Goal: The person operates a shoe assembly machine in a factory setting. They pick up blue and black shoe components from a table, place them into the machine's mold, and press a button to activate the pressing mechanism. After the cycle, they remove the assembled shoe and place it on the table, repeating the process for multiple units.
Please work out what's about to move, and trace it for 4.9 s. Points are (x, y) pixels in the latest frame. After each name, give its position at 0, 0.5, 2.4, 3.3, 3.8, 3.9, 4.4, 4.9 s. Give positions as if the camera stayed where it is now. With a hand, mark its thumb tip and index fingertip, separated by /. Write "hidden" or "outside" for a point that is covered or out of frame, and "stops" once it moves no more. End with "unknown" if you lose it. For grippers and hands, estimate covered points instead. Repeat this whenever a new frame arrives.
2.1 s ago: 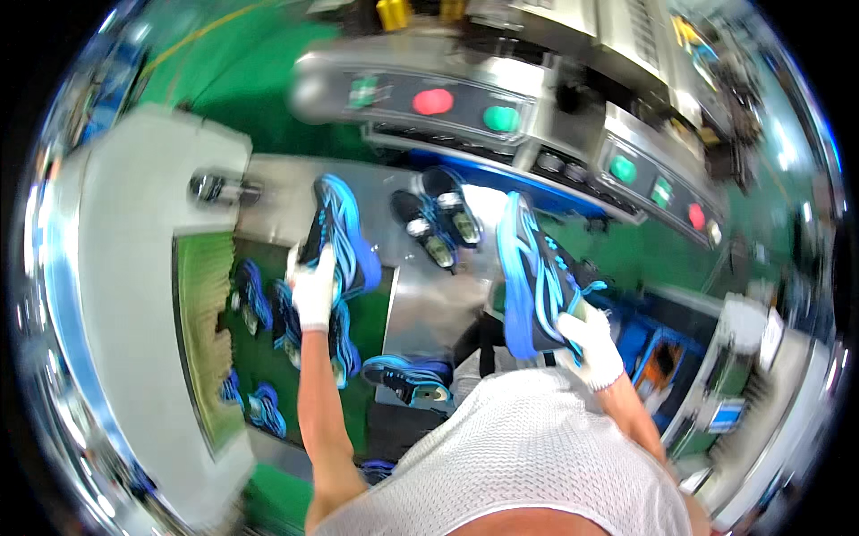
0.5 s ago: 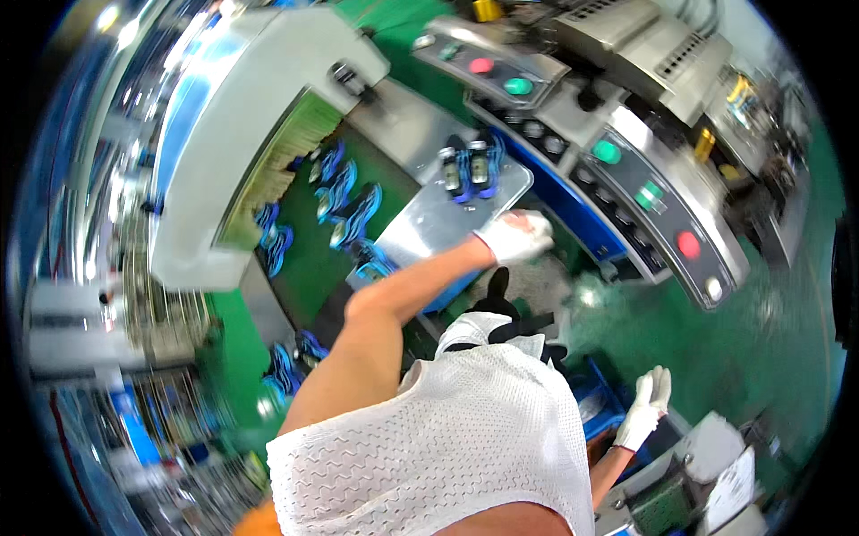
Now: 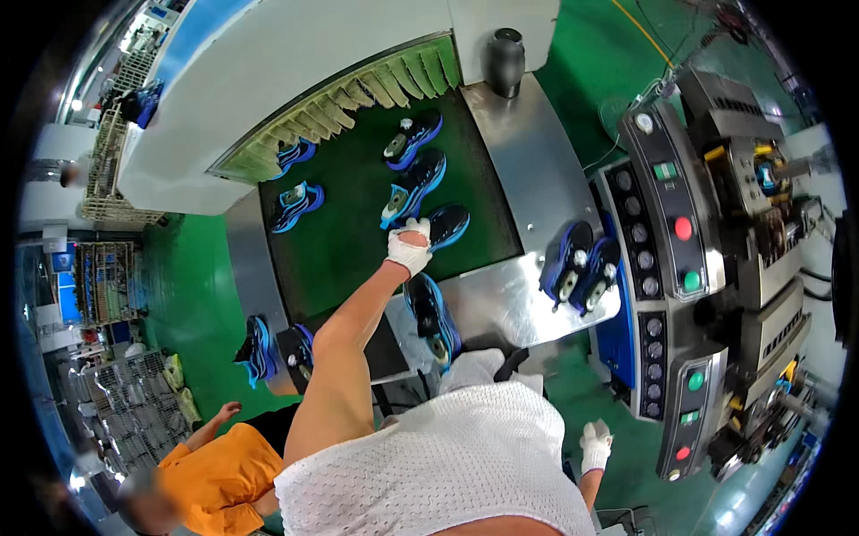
black and blue sneaker: (438, 229) (444, 202) (744, 209) (743, 188) (767, 211) (767, 211) (767, 211) hidden
black and blue sneaker: (768, 174) (768, 174) (558, 258) (559, 242) (531, 252) (518, 258) (519, 271) (454, 308)
left hand: (432, 253)/(424, 225) (434, 221)/(414, 192) (551, 274)/(523, 256) (546, 262)/(510, 236) (539, 267)/(517, 245) (526, 274)/(503, 254) (518, 296)/(495, 272) (476, 298)/(457, 284)
right hand: (589, 427)/(597, 423) (585, 332)/(592, 321) (745, 181)/(736, 181) (756, 179)/(751, 184) (658, 297)/(685, 266) (653, 302)/(681, 267) (610, 331)/(628, 310) (612, 366)/(623, 343)

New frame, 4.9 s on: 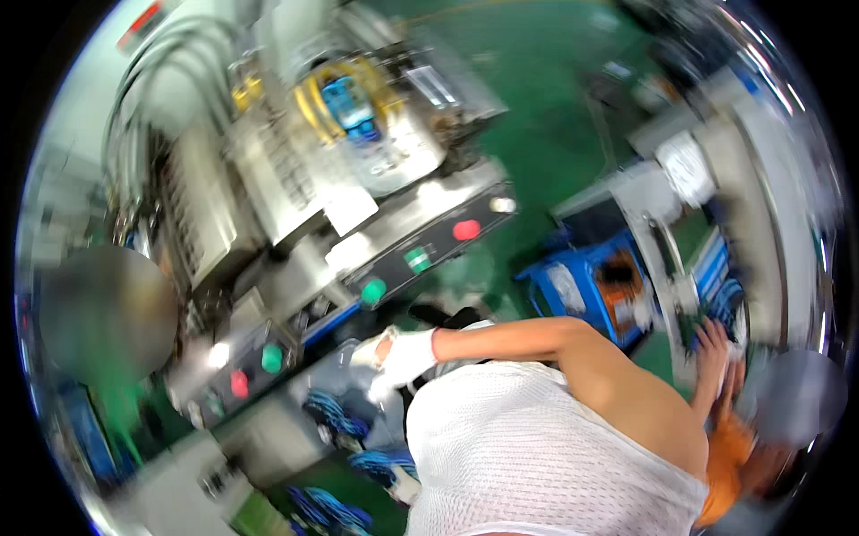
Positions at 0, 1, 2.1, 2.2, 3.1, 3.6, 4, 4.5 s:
black and blue sneaker: (383, 469) (313, 434) (285, 407) stops
black sneaker with purple sole: (336, 418) (341, 382) (341, 389) (340, 389) (350, 419) (358, 456) (380, 445) (387, 440)
left hand: (371, 451)/(367, 460) (326, 418)/(316, 431) (435, 476)/(421, 488) (431, 474)/(415, 487) (435, 479)/(416, 473) (389, 454)/(357, 462) (411, 461)/(391, 461) (372, 535)/outside
right hand: (377, 384)/(357, 358) (336, 377)/(331, 346) (330, 377)/(326, 380) (331, 377)/(326, 380) (355, 392)/(339, 398) (340, 445)/(330, 437) (389, 434)/(380, 443) (409, 436)/(372, 421)

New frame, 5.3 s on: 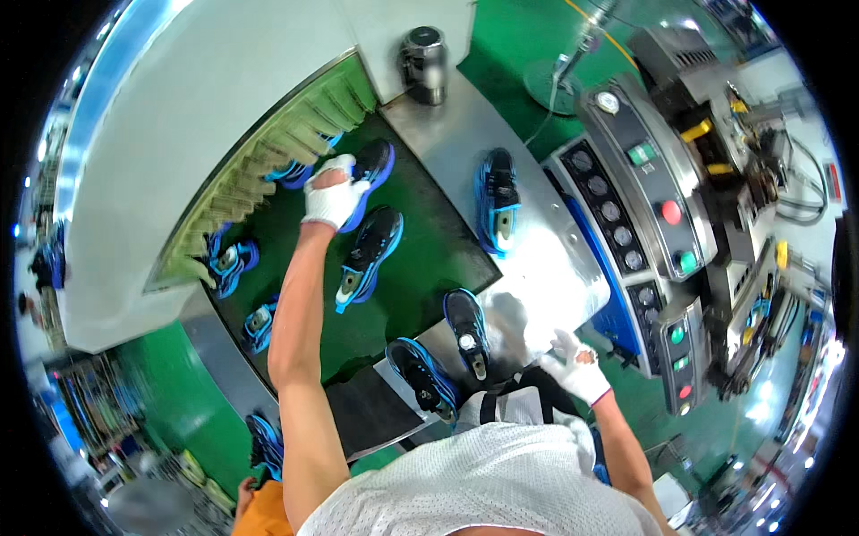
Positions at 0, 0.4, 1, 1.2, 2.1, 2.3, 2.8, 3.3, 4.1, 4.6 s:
black and blue sneaker: (498, 201) (498, 201) (498, 201) (498, 201) (498, 201) (498, 201) (498, 201) (527, 223) (653, 534) outside
black and blue sneaker: (759, 313) (759, 313) (759, 313) (745, 294) (574, 296) (564, 264) (577, 282) (596, 297) outside hidden
black sneaker with purple sole: (362, 177) (610, 338) (732, 407) (711, 423) (745, 296) (752, 293) hidden hidden hidden hidden
left hand: (366, 185)/(351, 160) (633, 323)/(626, 222) (758, 339)/(760, 307) (744, 308)/(745, 283) (576, 319)/(550, 290) (578, 289)/(559, 261) (534, 231)/(494, 206) (526, 257)/(495, 224) (638, 529)/(661, 509) (629, 508)/(645, 498)
right hand: (541, 360)/(554, 329) (604, 322)/(573, 313) (728, 432)/(722, 407) (704, 444)/(701, 432) (744, 287)/(747, 289) (754, 300)/(759, 303) (623, 317)/(656, 294) (595, 312)/(594, 314) outside outside

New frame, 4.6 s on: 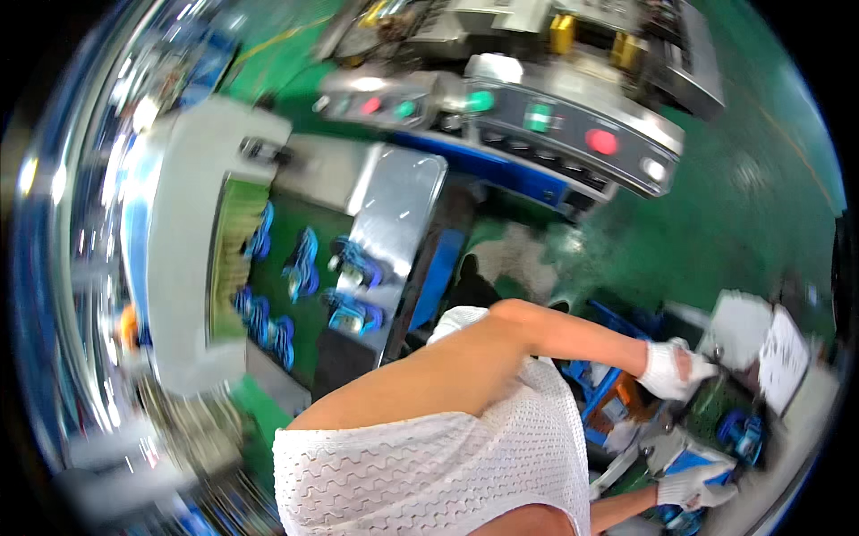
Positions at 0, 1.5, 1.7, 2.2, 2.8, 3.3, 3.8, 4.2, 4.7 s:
black and blue sneaker: (393, 1) (393, 1) (393, 1) (385, 1) (319, 164) (312, 164) stops
black and blue sneaker: (302, 263) (352, 155) (425, 68) (498, 81) (418, 4) (421, 16) outside stops
black and blue sneaker: (281, 340) (281, 340) (281, 340) (281, 340) (281, 340) (281, 340) (281, 340) (281, 328) (281, 306)
left hand: (677, 390)/(703, 363) (304, 134)/(301, 116) (363, 23)/(350, 10) outside (316, 174)/(299, 170) (319, 173)/(300, 169) (334, 253)/(318, 257) (287, 329)/(279, 347) (275, 315)/(274, 317)
right hand: (727, 451)/(733, 463) (372, 143)/(375, 140) (436, 72)/(439, 58) (516, 108)/(524, 110) outside (419, 7)/(427, 8) (369, 12)/outside (438, 118)/(431, 75) (334, 246)/(349, 212)

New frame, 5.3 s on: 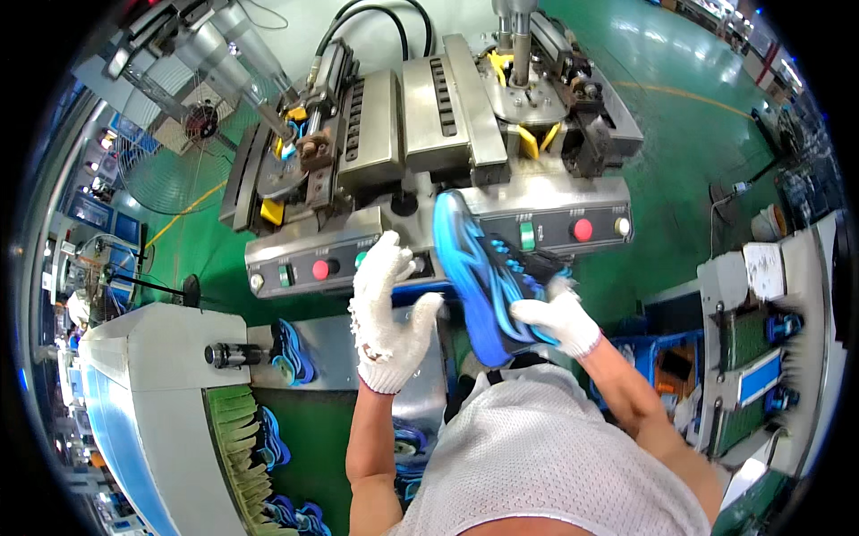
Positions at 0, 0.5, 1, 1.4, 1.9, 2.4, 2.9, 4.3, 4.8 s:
black sneaker with purple sole: (411, 440) (411, 440) (411, 440) (411, 440) (411, 440) (411, 440) (411, 440) (411, 440) (407, 402)
black sneaker with purple sole: hidden hidden (533, 69) (533, 69) (515, 106) (522, 100) (417, 347) (364, 504) (351, 449)
black and blue sneaker: (494, 279) (637, 237) (631, 218) (633, 213) (640, 282) (611, 138) (525, 102) (512, 93) (512, 93)
left hand: (425, 296)/(396, 249) (385, 249)/(367, 237) (307, 270)/(293, 260) (514, 154)/(496, 131) (526, 109)/(502, 108) (510, 116)/(494, 108) (414, 386)/(393, 377) (376, 512)/(373, 525) (370, 458)/(353, 458)
right hand: (512, 311)/(510, 297) (677, 263)/(654, 252) (658, 241)/(652, 225) (653, 252)/(646, 241) (638, 339)/(643, 330) (623, 173)/(625, 171) (515, 93)/(523, 88) (445, 384)/(418, 336) (412, 411)/(427, 398)

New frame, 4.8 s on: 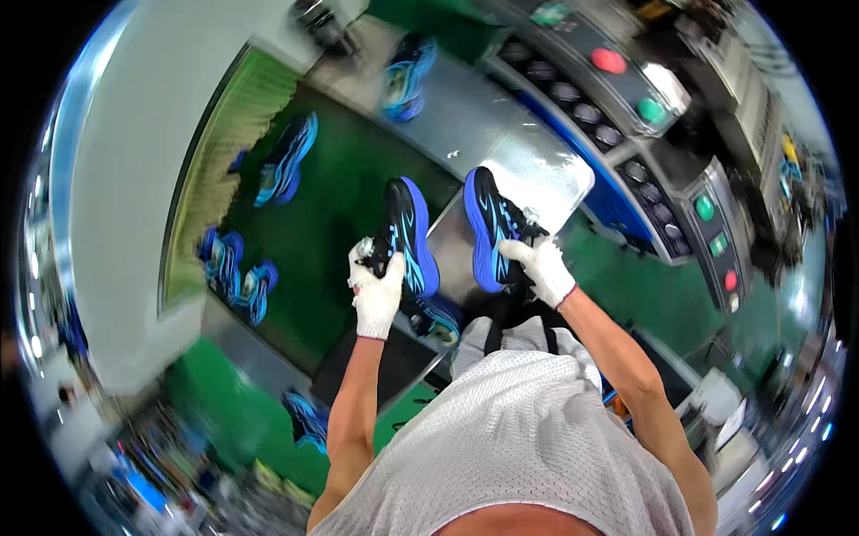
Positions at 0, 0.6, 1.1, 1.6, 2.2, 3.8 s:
black sneaker with purple sole: (495, 230) (668, 442) (656, 473) hidden hidden hidden
black sneaker with purple sole: (405, 239) (703, 424) (715, 439) hidden hidden hidden
black and blue sneaker: (286, 159) (286, 159) (286, 159) (286, 159) (261, 220) (708, 177)
left hand: (400, 257)/(372, 243) (687, 401)/(702, 386) (694, 449)/(700, 430) (497, 251)/(481, 241) (282, 213)/(258, 208) outside
right hand: (502, 246)/(509, 241) (655, 446)/(648, 439) (661, 472)/(650, 480) (652, 343)/(660, 326) (603, 287)/(613, 268) (713, 239)/(701, 210)

